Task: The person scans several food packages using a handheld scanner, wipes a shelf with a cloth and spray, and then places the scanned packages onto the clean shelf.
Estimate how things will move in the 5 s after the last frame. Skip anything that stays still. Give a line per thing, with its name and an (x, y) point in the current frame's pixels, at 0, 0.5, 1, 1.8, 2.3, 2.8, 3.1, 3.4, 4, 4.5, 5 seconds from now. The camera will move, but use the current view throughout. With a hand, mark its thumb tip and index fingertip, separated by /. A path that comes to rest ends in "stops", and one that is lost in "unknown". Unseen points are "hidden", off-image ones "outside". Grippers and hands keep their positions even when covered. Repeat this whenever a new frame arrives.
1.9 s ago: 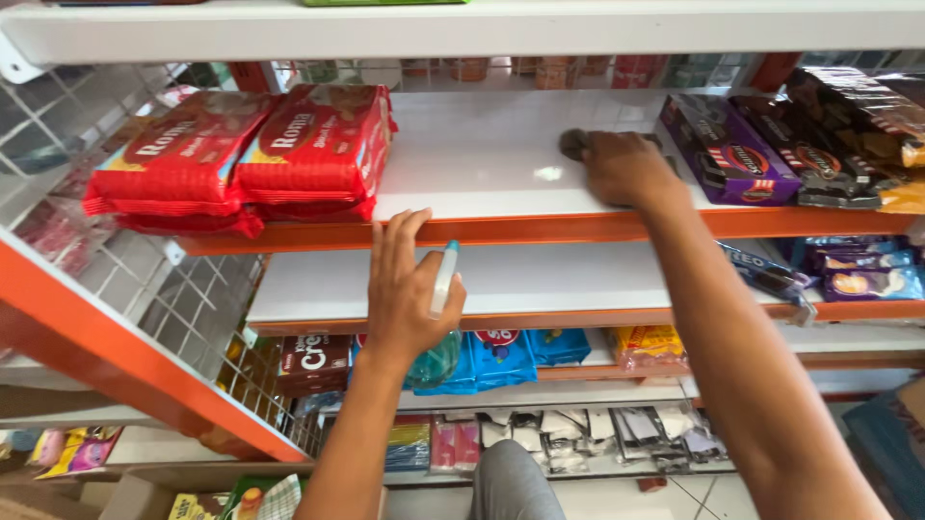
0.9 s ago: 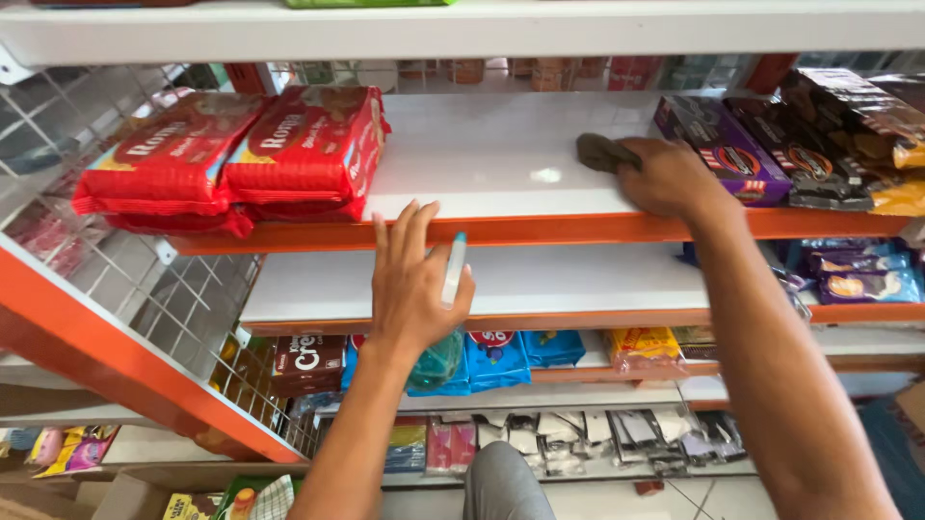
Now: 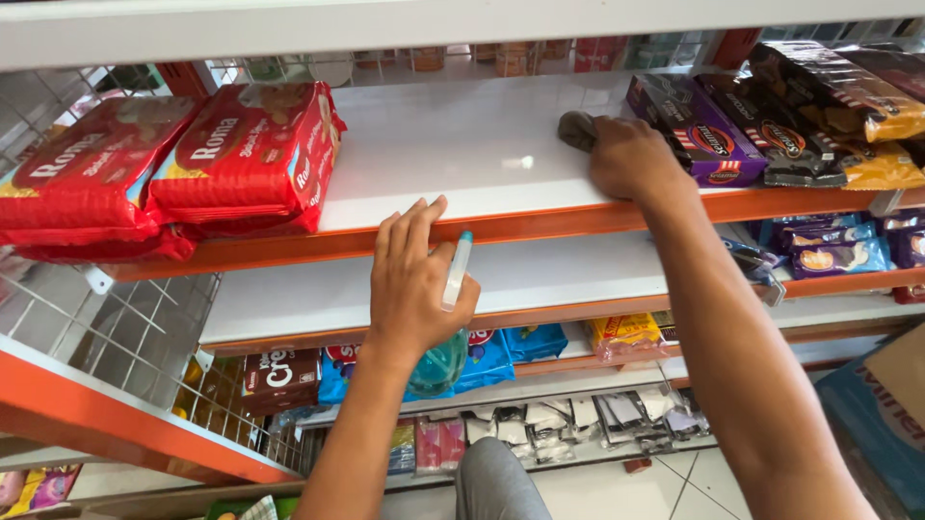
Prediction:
olive-gray cleaning cloth: (581, 131) (390, 182) (544, 174) (533, 224) (513, 229) (693, 231) (521, 244) (474, 244) (228, 273) (277, 283) (533, 265)
teal spray bottle: (439, 350) (444, 348) (429, 351) (409, 359) (471, 357) (477, 352) (493, 359) (430, 374) (252, 420) (282, 423) (393, 397)
left hand: (465, 277)/(457, 249) (472, 282)/(454, 257) (452, 283)/(439, 265) (426, 294)/(416, 286) (499, 303)/(490, 279) (505, 307)/(496, 286) (509, 318)/(504, 291) (445, 331)/(449, 297) (258, 360)/(244, 334) (286, 366)/(275, 342) (402, 350)/(391, 331)
right hand: (603, 138)/(596, 135) (415, 184)/(408, 174) (560, 177)/(538, 162) (529, 256)/(515, 230) (520, 263)/(506, 227) (680, 247)/(703, 220) (530, 276)/(526, 241) (476, 269)/(455, 237) (256, 301)/(196, 274) (304, 310)/(260, 284) (540, 271)/(537, 255)

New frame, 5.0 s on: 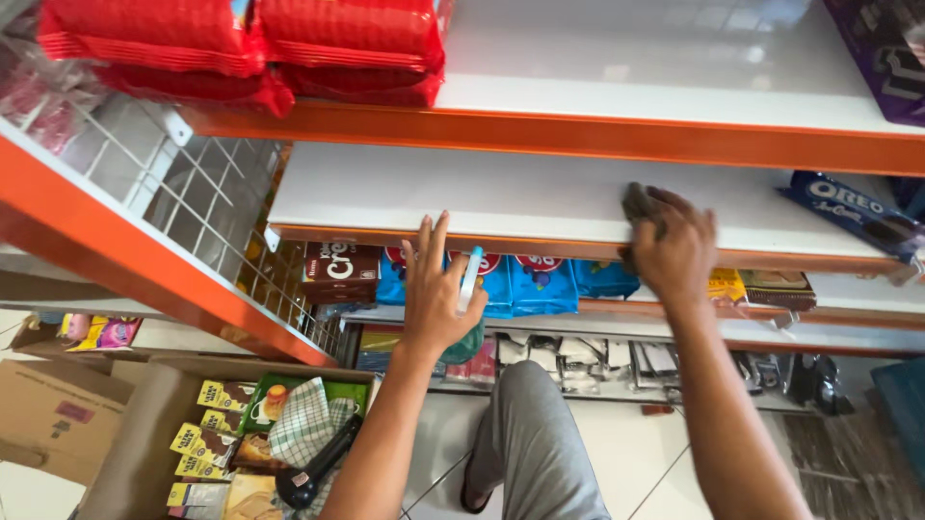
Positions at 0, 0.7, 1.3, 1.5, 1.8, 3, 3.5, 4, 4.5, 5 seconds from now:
olive-gray cleaning cloth: (640, 211) (394, 203) (299, 228) (267, 224) (252, 224) (448, 218) (763, 221) (642, 209) (639, 208) (612, 213)
teal spray bottle: (465, 338) (409, 356) (302, 308) (314, 364) (304, 365) (438, 361) (583, 356) (589, 354) (579, 356) (519, 352)
left hand: (479, 290)/(468, 267) (426, 303)/(414, 264) (311, 303)/(291, 281) (311, 305)/(288, 284) (309, 310)/(292, 293) (451, 311)/(434, 282) (610, 305)/(601, 274) (614, 306)/(605, 274) (606, 303)/(598, 271) (541, 340)/(526, 308)
right hand: (649, 218)/(646, 199) (399, 227)/(391, 196) (307, 254)/(288, 227) (260, 244)/(239, 223) (254, 229)/(235, 212) (448, 242)/(445, 210) (760, 229)/(785, 206) (624, 226)/(636, 203) (628, 223)/(640, 200) (620, 217)/(614, 211)

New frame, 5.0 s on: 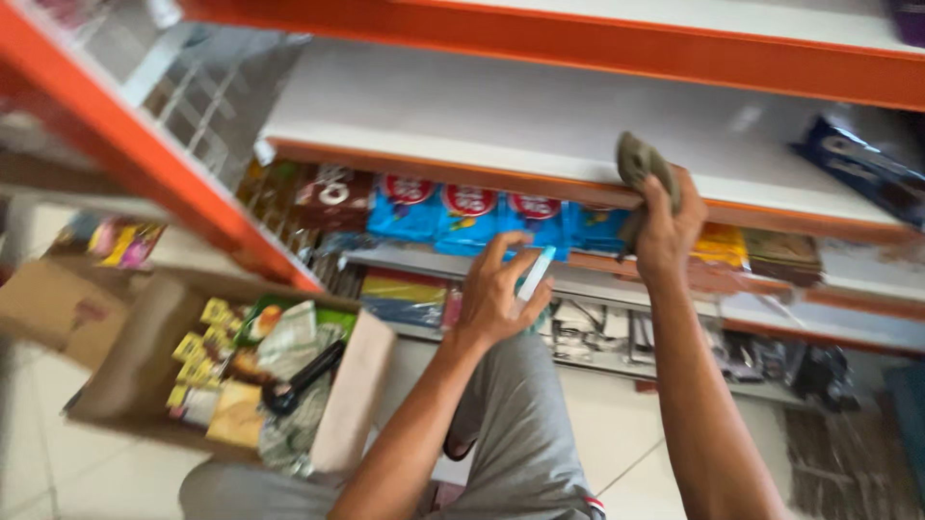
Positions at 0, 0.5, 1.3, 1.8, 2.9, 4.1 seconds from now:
olive-gray cleaning cloth: (645, 176) (387, 338) (393, 411) (379, 368) outside outside
teal spray bottle: (526, 289) (343, 438) (311, 445) (291, 457) outside outside
left hand: (548, 281)/(541, 250) (320, 399)/(322, 380) (240, 445)/(242, 417) (240, 452)/(231, 431) outside outside
right hand: (651, 181)/(647, 174) (394, 327)/(396, 323) (387, 383)/(383, 381) (387, 378)/(400, 368) outside outside

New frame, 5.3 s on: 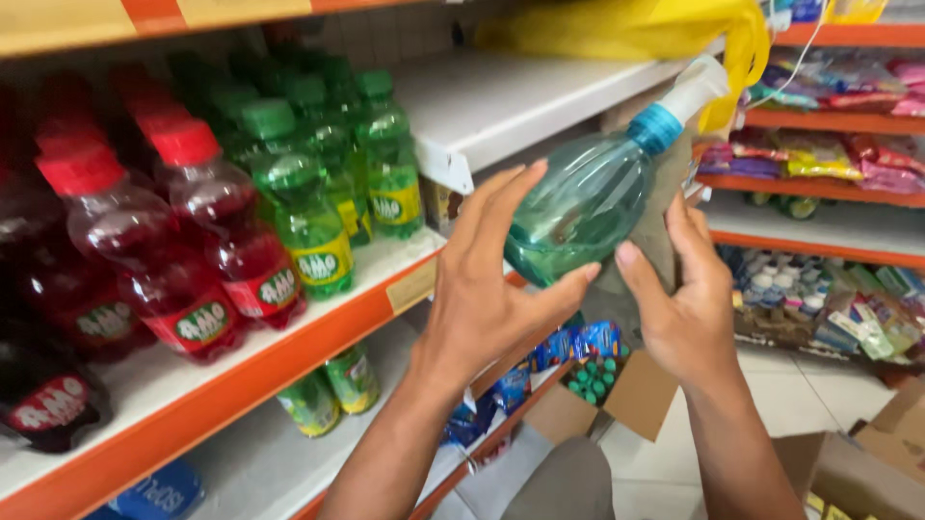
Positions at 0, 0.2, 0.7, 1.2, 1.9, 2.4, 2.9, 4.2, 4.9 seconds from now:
olive-gray cleaning cloth: (658, 217) (653, 187) (612, 112) (562, 61) (568, 83) (568, 83) hidden hidden hidden
teal spray bottle: (590, 199) (590, 134) (510, 74) (501, 67) (490, 59) (508, 59) hidden hidden hidden
black handheld barcode scanner: outside outside outside outside outside outside outside outside (807, 483)
left hand: (585, 275)/(536, 164) (580, 206)/(553, 90) (526, 125)/(511, 25) (502, 114)/(500, 41) (540, 132)/(525, 78) (623, 250)/(640, 229) (749, 483)/(746, 481) (777, 500)/(792, 479) (770, 489)/(785, 450)
right hand: (621, 250)/(654, 176) (639, 190)/(680, 138) (619, 128)/(632, 105) (561, 107)/(575, 53) (550, 119)/(573, 79) (655, 219)/(637, 202) outside outside outside

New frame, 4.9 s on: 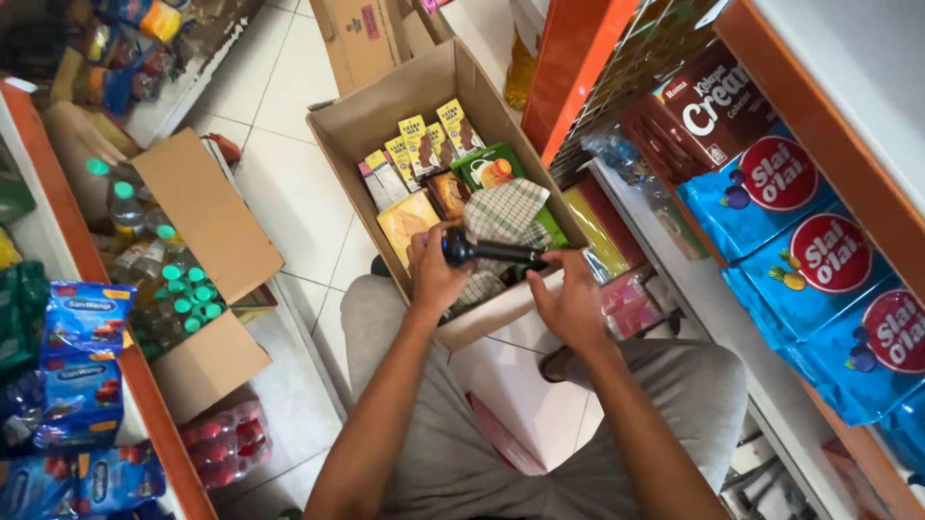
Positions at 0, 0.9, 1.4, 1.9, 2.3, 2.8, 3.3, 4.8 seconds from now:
black handheld barcode scanner: (484, 251) (550, 235) (556, 242) (571, 259) (595, 269) (596, 279) (590, 303) (529, 328)
green-and-white checkered towel: (503, 224) (496, 221) (440, 221) (425, 212) stops
green Sari Gandum biscuit pack: (499, 176) (499, 176) (499, 176) (501, 209) (501, 209) (531, 270) (524, 283) (512, 256)
left hand: (474, 264)/(451, 224) (506, 240)/(478, 195) (448, 229)/(409, 199) (517, 243)/(497, 254) (478, 233)/(489, 243) (521, 329)/(514, 293) (503, 303)/(529, 286) (497, 284)/(505, 271)
right hand: (530, 274)/(548, 256) (539, 267)/(559, 248) (541, 272)/(556, 255) (540, 280)/(544, 276) (566, 272)/(572, 265) (546, 311)/(561, 284) (561, 311)/(564, 292) (496, 355)/(507, 329)

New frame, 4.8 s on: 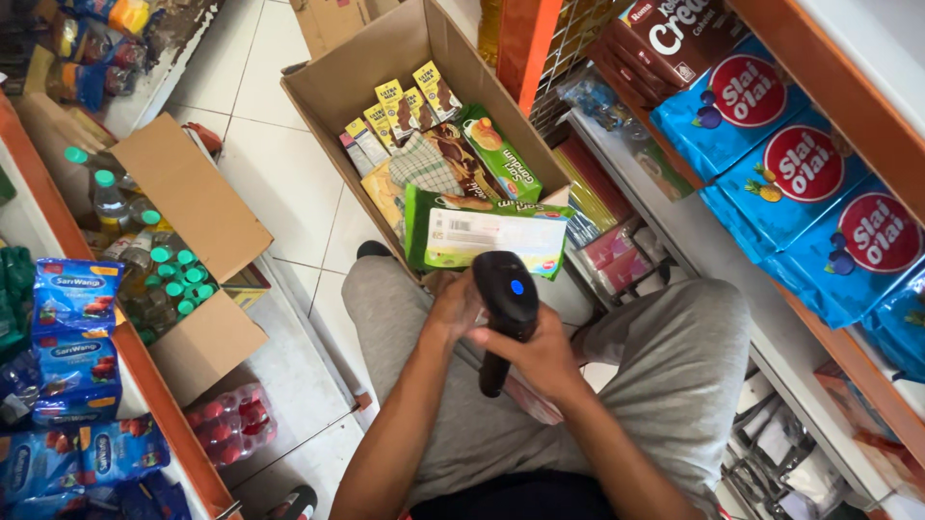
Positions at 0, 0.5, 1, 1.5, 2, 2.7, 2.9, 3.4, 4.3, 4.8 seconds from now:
black handheld barcode scanner: (503, 303) (491, 304) (566, 281) (643, 218) (778, 107) (731, 19) outside (642, 145) (493, 229) (503, 226)
green-and-white checkered towel: (422, 169) (422, 169) (422, 169) (422, 169) (422, 169) (422, 169) (422, 169) (422, 169) (400, 198) (403, 203)
green Sari Gandum biscuit pack: (487, 235) (494, 238) (489, 251) (552, 191) (702, 6) outside outside outside stops
left hand: (476, 266)/(483, 253) (482, 279)/(490, 271) (494, 274)/(484, 249) (517, 243)/(565, 216) (631, 150)/(633, 53) outside outside (513, 138)/(511, 114) (457, 237)/(432, 237) (496, 197)/(488, 171)
right hand: (475, 335)/(485, 308) (460, 341)/(469, 315) (543, 294)/(541, 272) (606, 252)/(624, 201) (707, 111)/(778, 52) (668, 27)/outside (649, 9)/outside (600, 148)/(614, 128) (491, 244)/(495, 209) (489, 239)/(499, 212)

